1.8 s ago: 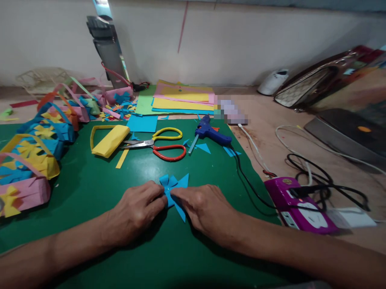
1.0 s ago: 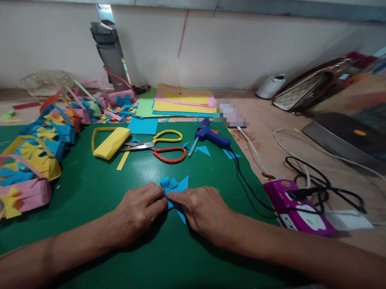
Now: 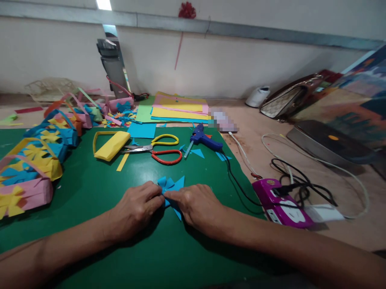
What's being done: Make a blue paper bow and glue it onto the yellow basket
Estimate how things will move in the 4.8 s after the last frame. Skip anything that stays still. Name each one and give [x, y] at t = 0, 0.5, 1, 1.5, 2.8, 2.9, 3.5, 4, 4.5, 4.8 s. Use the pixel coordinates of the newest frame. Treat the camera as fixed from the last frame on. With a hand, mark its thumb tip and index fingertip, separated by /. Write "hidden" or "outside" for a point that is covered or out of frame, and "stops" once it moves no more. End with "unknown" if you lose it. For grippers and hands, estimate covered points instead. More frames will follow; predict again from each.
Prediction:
blue paper bow: [169, 191] [167, 191] [160, 191] [159, 188] [162, 184] [161, 184] [158, 191] [160, 190] [165, 184] [171, 186]
left hand: [160, 200]/[162, 204] [155, 195]/[165, 195] [149, 183]/[156, 181] [148, 183]/[155, 184] [156, 200]/[156, 205] [155, 199]/[155, 205] [158, 206]/[156, 214] [157, 206]/[160, 208] [153, 205]/[159, 201] [161, 213]/[164, 206]
right hand: [179, 203]/[166, 200] [168, 207]/[175, 200] [175, 199]/[175, 199] [159, 216]/[163, 210] [166, 221]/[165, 211] [164, 220]/[166, 213] [171, 200]/[171, 209] [166, 198]/[165, 205] [170, 193]/[171, 203] [177, 195]/[178, 204]

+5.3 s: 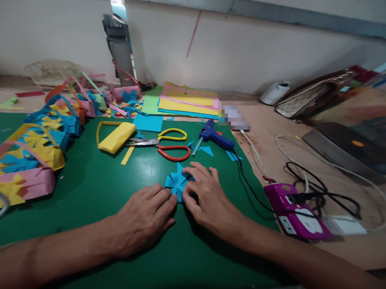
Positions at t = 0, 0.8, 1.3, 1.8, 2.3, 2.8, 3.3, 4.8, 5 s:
left hand: [174, 219]/[177, 202] [177, 222]/[180, 194] [177, 223]/[181, 194] [177, 223]/[180, 195] [177, 223]/[180, 195] [178, 224]/[181, 195] [178, 222]/[181, 195] [176, 220]/[179, 201] [176, 220]/[179, 202]
right hand: [188, 190]/[188, 203] [188, 192]/[187, 202] [187, 191]/[187, 200] [186, 190]/[186, 198] [187, 191]/[186, 199] [187, 191]/[186, 199] [189, 188]/[184, 192] [188, 193]/[177, 191] [190, 195]/[177, 191]

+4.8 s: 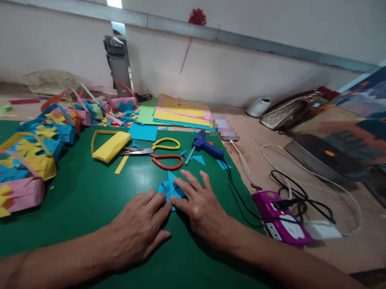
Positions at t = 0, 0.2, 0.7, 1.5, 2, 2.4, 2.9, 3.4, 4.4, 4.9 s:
blue paper bow: [171, 191] [171, 192] [171, 192] [171, 191] [171, 191] [172, 192] [171, 193] [170, 201] stops
left hand: [167, 229]/[171, 209] [168, 229]/[171, 210] [167, 230]/[171, 210] [168, 231]/[172, 206] [167, 229]/[171, 206] [167, 231]/[169, 213] [163, 221]/[162, 217] [143, 195]/[147, 195] [151, 241]/[162, 231] [154, 247]/[160, 239]
right hand: [179, 201]/[169, 199] [181, 203]/[169, 199] [184, 205]/[170, 199] [181, 202]/[171, 197] [183, 202]/[170, 198] [194, 191]/[174, 181] [183, 188]/[171, 183] [184, 192]/[177, 192] [196, 188]/[199, 189] [202, 150]/[203, 143]

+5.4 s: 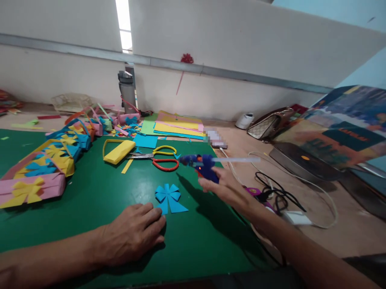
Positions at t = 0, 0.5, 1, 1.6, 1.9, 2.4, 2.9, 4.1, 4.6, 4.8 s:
blue hot glue gun: [204, 165] [207, 198] [202, 199] [203, 203] [204, 203] [202, 204] stops
left hand: [162, 237]/[166, 222] [168, 233]/[169, 211] [168, 231]/[168, 213] [168, 229]/[169, 210] [168, 229]/[170, 205] [168, 228]/[167, 204] [168, 227]/[167, 205] [168, 226]/[169, 202] stops
right hand: [198, 177]/[200, 180] [204, 217]/[197, 212] [200, 215]/[196, 213] [198, 217]/[194, 198] [197, 213]/[196, 197] [196, 214]/[194, 198] [198, 217]/[193, 199] [198, 218]/[193, 204] [196, 215]/[193, 206] [197, 217]/[196, 214]

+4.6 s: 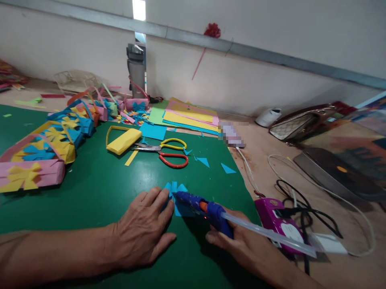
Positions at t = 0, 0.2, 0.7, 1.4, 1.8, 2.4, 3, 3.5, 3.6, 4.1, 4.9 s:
right hand: [206, 226]/[202, 212] [208, 229]/[205, 222] [207, 227]/[204, 217] [205, 226]/[201, 217] [207, 228]/[203, 222] [205, 227]/[202, 216] [206, 225]/[206, 221] [206, 229]/[202, 207] [206, 229]/[201, 216] [207, 231]/[202, 213] [207, 232]/[205, 226]

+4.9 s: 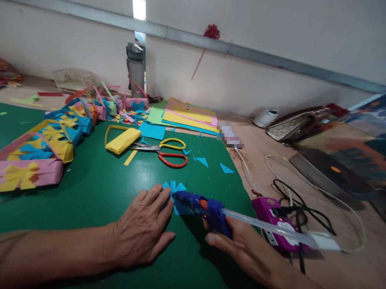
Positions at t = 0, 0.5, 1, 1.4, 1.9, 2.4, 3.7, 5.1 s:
blue hot glue gun: [210, 210] [211, 206] [213, 209] [211, 206] [212, 208] [211, 209] [225, 198] [208, 152]
right hand: [206, 231]/[204, 225] [206, 228]/[206, 226] [206, 230]/[206, 227] [205, 227]/[206, 227] [206, 227]/[207, 228] [206, 229]/[207, 229] [214, 210]/[210, 200] [184, 181]/[181, 184]

